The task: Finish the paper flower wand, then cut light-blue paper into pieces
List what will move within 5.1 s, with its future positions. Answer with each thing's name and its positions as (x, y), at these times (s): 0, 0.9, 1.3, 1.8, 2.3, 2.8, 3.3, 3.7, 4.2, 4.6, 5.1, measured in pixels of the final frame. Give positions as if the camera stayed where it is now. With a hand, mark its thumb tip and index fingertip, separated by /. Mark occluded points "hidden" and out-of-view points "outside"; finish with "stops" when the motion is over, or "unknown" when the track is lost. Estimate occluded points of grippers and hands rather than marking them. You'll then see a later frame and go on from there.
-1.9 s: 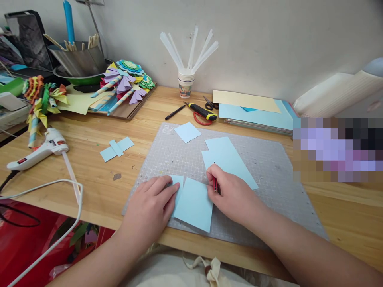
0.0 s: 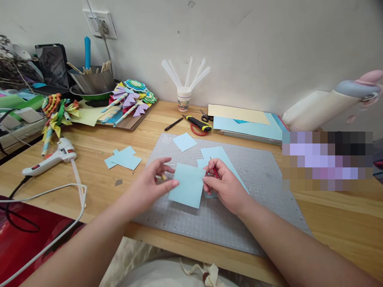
light-blue paper square: (187, 186) (183, 191) (184, 193) (184, 194) (183, 192) (182, 186) (179, 196) (179, 191) (177, 182) stops
red pencil: (215, 171) (213, 180) (213, 179) (210, 172) (213, 177) (218, 187) (194, 196) (195, 199) (190, 205) (189, 209) (187, 215)
left hand: (175, 177)/(171, 160) (163, 212)/(176, 213) (175, 184)/(173, 190) (180, 189)/(172, 196) (179, 188)/(172, 195) (160, 187)/(169, 187) (169, 213)/(172, 215) (173, 207)/(171, 212) (171, 190)/(165, 198) (171, 192)/(167, 195) (164, 189)/(169, 189)
right hand: (204, 178)/(212, 172) (197, 188)/(208, 182) (198, 185)/(208, 180) (205, 173)/(211, 177) (199, 185)/(209, 180) (200, 197)/(208, 196) (196, 207)/(190, 210) (194, 206)/(192, 212) (195, 214)/(181, 215) (190, 218)/(180, 219) (188, 221)/(177, 221)

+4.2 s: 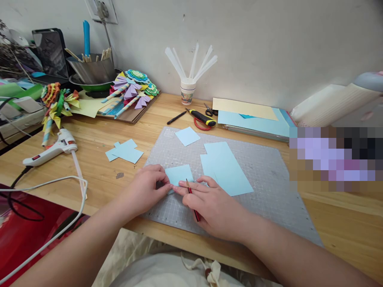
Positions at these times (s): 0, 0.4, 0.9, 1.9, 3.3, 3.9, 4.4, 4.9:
red pencil: (193, 200) (191, 204) (189, 210) stops
left hand: (173, 184)/(167, 192) (173, 187)/(169, 190) (166, 183)/(170, 183) stops
right hand: (197, 209)/(183, 210) (192, 213)/(182, 213) (190, 216)/(179, 215) (187, 219)/(180, 218) stops

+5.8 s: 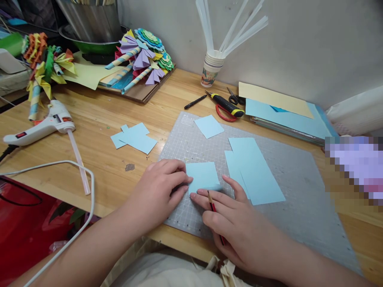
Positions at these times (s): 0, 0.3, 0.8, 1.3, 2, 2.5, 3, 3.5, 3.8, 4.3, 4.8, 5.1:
red pencil: (216, 218) (216, 218) (214, 219) (215, 219) (212, 218) (211, 218) (209, 218) (215, 217) (215, 218) (226, 220) (239, 207) (235, 187)
left hand: (186, 186)/(192, 184) (186, 185)/(192, 184) (187, 185)/(192, 183) (186, 185)/(192, 183) (186, 185)/(192, 183) (186, 186)/(192, 183) (188, 184)/(192, 183) (181, 208)/(192, 200) (181, 206)/(191, 199) (181, 207)/(190, 200) (185, 203)/(190, 202) (198, 196)/(201, 191)
right hand: (210, 226)/(204, 226) (210, 227)/(204, 226) (209, 232)/(205, 230) (210, 236)/(205, 231) (210, 237)/(204, 230) (208, 241)/(205, 232) (208, 237)/(202, 230) (215, 230)/(206, 228) (214, 232)/(201, 215) (225, 229)/(211, 205) (233, 208)/(228, 207) (225, 199)/(228, 201)

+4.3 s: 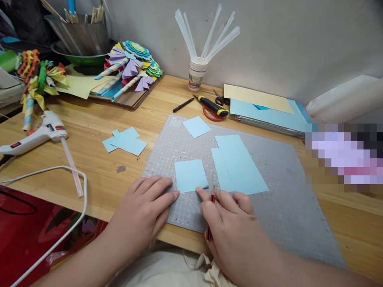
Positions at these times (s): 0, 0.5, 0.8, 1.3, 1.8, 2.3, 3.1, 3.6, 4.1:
light-blue paper square: (191, 175) (191, 176) (187, 173) (199, 184) (209, 194) (210, 202) (204, 208) (209, 196) (215, 182)
red pencil: (211, 212) (222, 198) (218, 180) (231, 179) (237, 180) (230, 184) (229, 191) (238, 182) (249, 171)
left hand: (170, 202)/(179, 196) (173, 199)/(178, 198) (185, 191)/(188, 187) (185, 191)/(194, 184) (209, 184)/(207, 186) (209, 188)/(207, 193) (201, 190)/(203, 192) (192, 186)/(193, 191) (198, 176)/(191, 173)
right hand: (211, 221)/(198, 199) (216, 200)/(213, 199) (210, 193)/(211, 194) (216, 191)/(227, 187) (222, 183)/(217, 187) (222, 188)/(216, 192) (212, 194)/(214, 201) (218, 187)/(215, 192) (230, 169)/(232, 178)

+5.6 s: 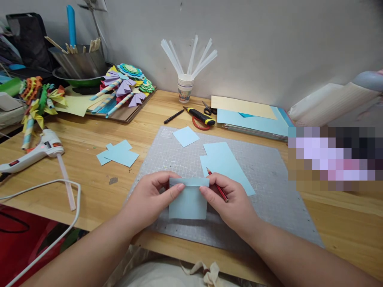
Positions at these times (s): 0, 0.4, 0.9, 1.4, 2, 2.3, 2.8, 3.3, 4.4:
light-blue paper square: (189, 199) (189, 210) (187, 206) (184, 202) (186, 206) (183, 208) (193, 211) (197, 219) (192, 219)
red pencil: (218, 186) (217, 188) (220, 195) (219, 196) (225, 186) (216, 199) (228, 202) (216, 189) (218, 181)
left hand: (185, 186)/(184, 190) (182, 186)/(189, 184) (190, 191)/(185, 194) (192, 200)/(193, 199) (180, 191)/(176, 197) (188, 203)/(191, 203) (177, 201)/(180, 210) (186, 210)/(192, 194) (185, 190)/(184, 183)
right hand: (200, 187)/(204, 194) (201, 187)/(193, 186) (211, 200)/(195, 197) (201, 200)/(198, 203) (208, 192)/(205, 190) (199, 206)/(200, 212) (208, 208)/(207, 215) (202, 192)/(209, 198) (199, 196)/(210, 188)

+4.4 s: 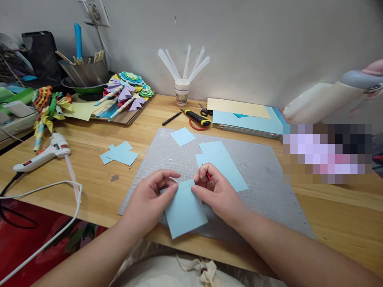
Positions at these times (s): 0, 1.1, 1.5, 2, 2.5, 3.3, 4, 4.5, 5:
light-blue paper square: (185, 209) (194, 208) (195, 210) (195, 211) (193, 210) (189, 187) (186, 174) (192, 167) (181, 180)
narrow light-blue paper strip: hidden hidden hidden hidden (176, 203) (168, 185) (165, 173) (151, 160) (121, 147)
red pencil: (208, 175) (192, 182) (192, 181) (192, 181) (197, 179) (218, 172) (216, 170) (220, 167) (207, 175)
left hand: (179, 183)/(179, 178) (177, 200)/(183, 192) (176, 200)/(183, 191) (174, 201)/(183, 191) (176, 200)/(177, 183) (169, 175)/(160, 194) (168, 177)/(159, 195) (152, 165)/(147, 180) (158, 161)/(155, 152)
right hand: (191, 188)/(202, 181) (190, 186)/(190, 186) (191, 187)/(189, 185) (192, 187)/(189, 185) (190, 188)/(192, 187) (200, 174)/(213, 180) (199, 172)/(211, 174) (203, 168)/(214, 173) (193, 180)/(203, 182)

